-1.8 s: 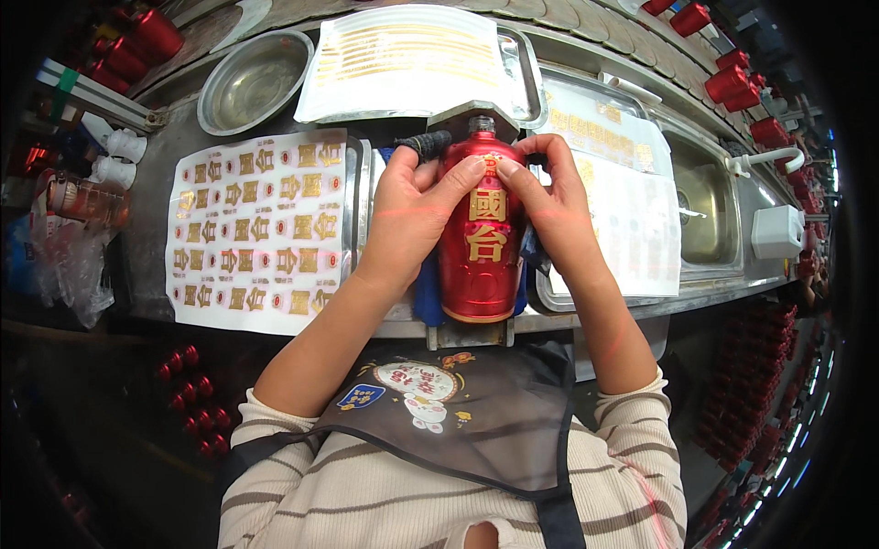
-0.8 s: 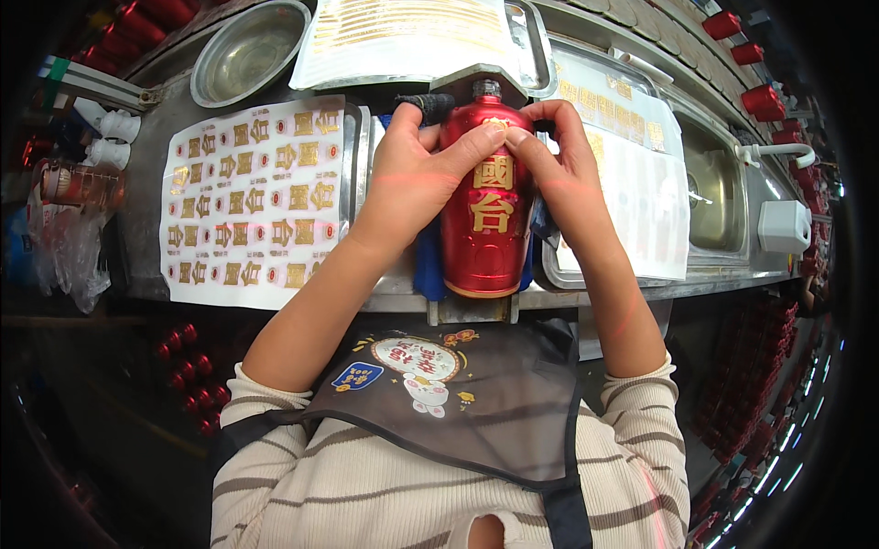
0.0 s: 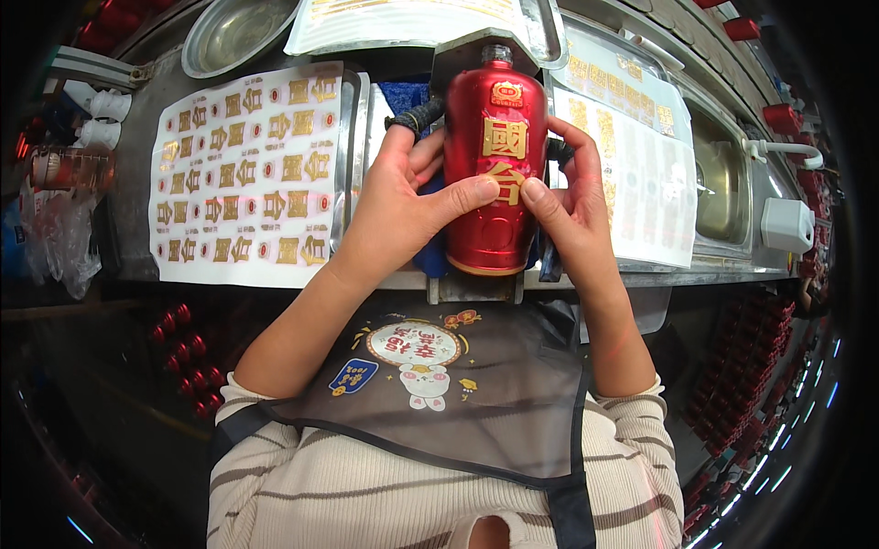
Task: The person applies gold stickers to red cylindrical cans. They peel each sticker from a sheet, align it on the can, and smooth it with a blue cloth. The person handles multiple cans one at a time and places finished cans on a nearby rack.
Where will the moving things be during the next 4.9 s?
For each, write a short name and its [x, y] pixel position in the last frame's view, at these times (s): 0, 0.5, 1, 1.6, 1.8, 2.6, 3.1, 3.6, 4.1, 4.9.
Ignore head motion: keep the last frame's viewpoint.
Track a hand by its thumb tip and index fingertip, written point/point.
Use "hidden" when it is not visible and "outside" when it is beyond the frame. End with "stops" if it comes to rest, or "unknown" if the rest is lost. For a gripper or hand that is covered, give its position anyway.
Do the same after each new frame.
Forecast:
blue cloth squeegee pad: [551, 254] [553, 252] [550, 249] [548, 230] [550, 232] [539, 212] [540, 211] [542, 213] [544, 194] [552, 254]
left hand: [495, 183]/[438, 155] [485, 177]/[439, 150] [490, 170]/[436, 147] [510, 116]/[459, 103] [516, 115]/[461, 99] [496, 119]/[445, 114] [505, 130]/[457, 112] [503, 114]/[461, 93] [503, 86]/[459, 77] [498, 157]/[443, 140]
right hand: [529, 179]/[548, 121] [529, 175]/[549, 119] [531, 168]/[550, 120] [532, 126]/[550, 106] [529, 131]/[547, 110] [520, 123]/[541, 108] [522, 125]/[545, 104] [524, 122]/[543, 105] [517, 98]/[534, 96] [530, 170]/[546, 136]

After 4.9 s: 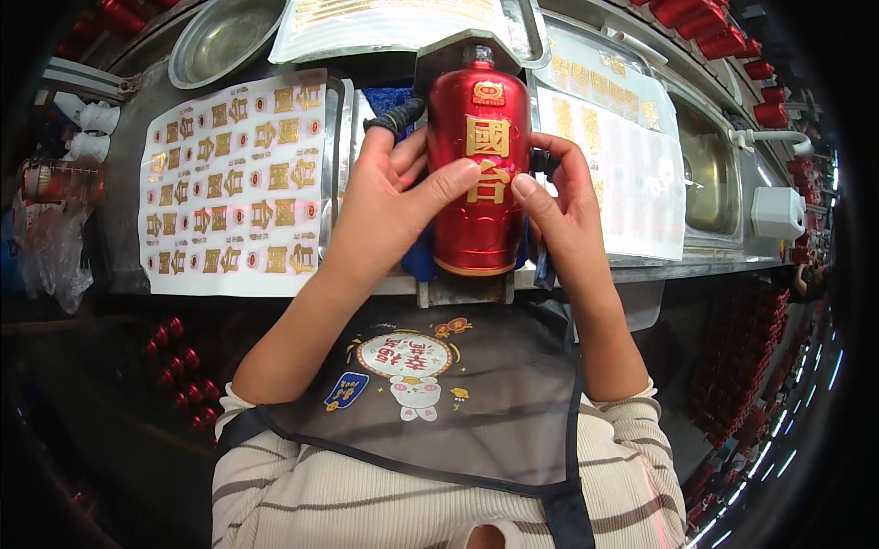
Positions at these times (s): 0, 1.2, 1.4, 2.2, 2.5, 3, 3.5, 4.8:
blue cloth squeegee pad: [540, 255] [582, 73] [503, 223] [548, 203] [565, 191] [522, 250] [521, 250] [525, 244]
left hand: [480, 159]/[425, 145] [492, 197]/[429, 161] [443, 189]/[421, 163] [475, 195]/[460, 146] [494, 218]/[484, 179] [480, 178]/[472, 146] [466, 140]/[445, 126] [482, 166]/[460, 132]
right hand: [514, 171]/[530, 137] [545, 78]/[557, 59] [514, 239]/[491, 233] [561, 180]/[580, 177] [579, 173]/[578, 169] [509, 173]/[539, 163] [506, 175]/[535, 165] [519, 234]/[539, 216]

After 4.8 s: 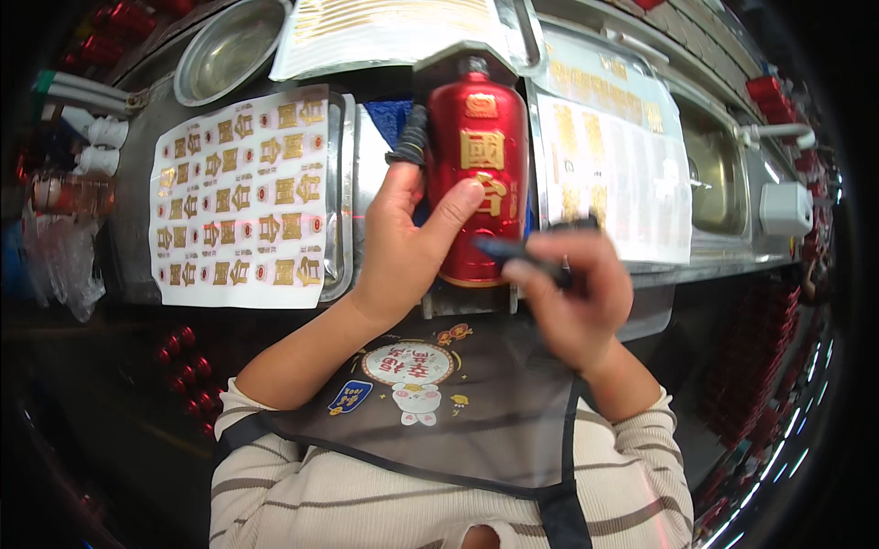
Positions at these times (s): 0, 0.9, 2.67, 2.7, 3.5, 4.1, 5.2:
blue cloth squeegee pad: [519, 258] [614, 247] [568, 295] [570, 295] [558, 290] [544, 290] [545, 282]
gold band sticker with green emblem: hidden [595, 201] [478, 239] [480, 238] stops
left hand: [476, 183]/[456, 148] [397, 176]/[378, 132] [410, 234]/[395, 211] [410, 232]/[395, 212] [424, 225]/[407, 218] [440, 220]/[422, 158] [481, 231]/[452, 181]
right hand: [514, 248]/[533, 231] [605, 211]/[630, 198] [541, 238]/[553, 239] [539, 233]/[553, 236] [526, 226]/[541, 230] [515, 223]/[526, 192] [511, 223]/[529, 190]

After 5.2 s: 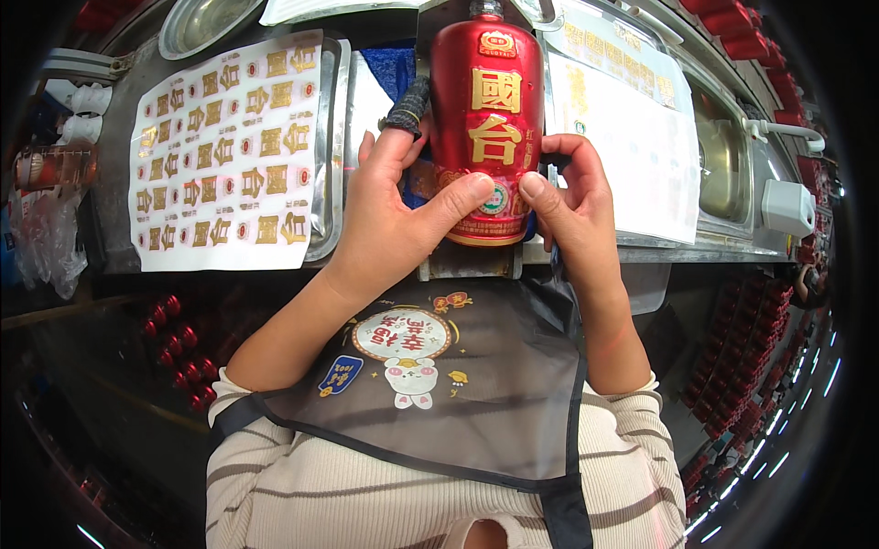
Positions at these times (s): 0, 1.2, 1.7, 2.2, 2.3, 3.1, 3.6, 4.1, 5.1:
blue cloth squeegee pad: [555, 247] [561, 254] [556, 271] [556, 272] [561, 272] [550, 269] hidden hidden [552, 247]
left hand: [489, 184]/[457, 130] [490, 198]/[445, 127] [456, 204]/[425, 125] [463, 211]/[437, 131] [458, 210]/[435, 132] [469, 212]/[441, 127] [456, 177]/[445, 120] [466, 172]/[449, 115] [510, 183]/[462, 124]
right hand: [521, 179]/[540, 147] [526, 188]/[538, 146] [522, 206]/[540, 148] [519, 218]/[541, 150] [532, 213]/[545, 150] [518, 217]/[541, 150] [519, 206]/[539, 150] [517, 199]/[539, 148] [528, 175]/[535, 147]

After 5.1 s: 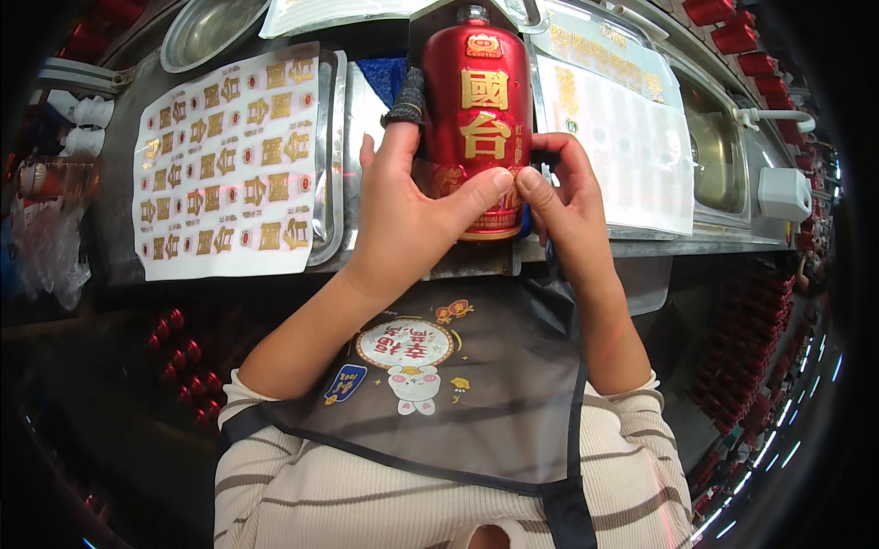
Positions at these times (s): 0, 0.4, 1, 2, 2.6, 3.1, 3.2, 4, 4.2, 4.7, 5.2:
blue cloth squeegee pad: [548, 240] hidden hidden [558, 206] [525, 257] [586, 209] [558, 254] [523, 273] [548, 269] [487, 239] [485, 212]
left hand: [502, 178]/[453, 125] [461, 211]/[418, 129] [462, 211]/[422, 128] [472, 230]/[454, 163] [453, 267]/[419, 262] [483, 231]/[456, 131] [486, 230]/[459, 130] [472, 191]/[428, 132] [469, 187]/[428, 124] [467, 183]/[433, 120] [435, 155]/[418, 113]
right hand: [519, 170]/[526, 145] [510, 203]/[526, 145] [505, 206]/[528, 145] [549, 205]/[570, 173] [521, 271]/[501, 252] [578, 205]/[584, 167] [556, 234]/[562, 173] [525, 261]/[518, 179] [555, 251]/[559, 179] [493, 233]/[493, 211] [484, 265]/[445, 246]

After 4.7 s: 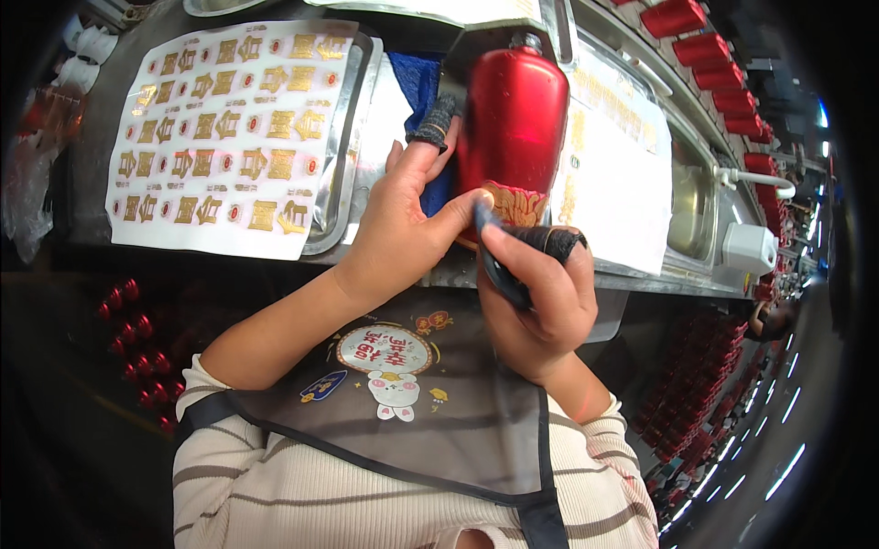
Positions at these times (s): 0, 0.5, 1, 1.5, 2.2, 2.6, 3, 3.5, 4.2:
blue cloth squeegee pad: [500, 255] [502, 229] [587, 208] [568, 226] [527, 267] [527, 267] [567, 242] [562, 238] [558, 228]
gold band sticker with green emblem: [514, 207] [514, 203] [516, 216] [516, 216] [490, 206] [492, 207] [491, 205] [471, 205] [473, 203]
left hand: [481, 198]/[457, 130] [460, 165]/[444, 120] [489, 268]/[498, 214] [497, 254]/[529, 181] [488, 201]/[449, 129] [491, 214]/[443, 132] [483, 245]/[457, 137] [479, 245]/[456, 136] [468, 239]/[474, 179]
right hand: [502, 250]/[515, 230] [488, 279]/[463, 256] [585, 198]/[597, 193] [568, 215]/[575, 212] [512, 205]/[537, 190] [510, 207]/[537, 187] [581, 211]/[572, 197] [555, 214]/[572, 206] [556, 223]/[579, 215]

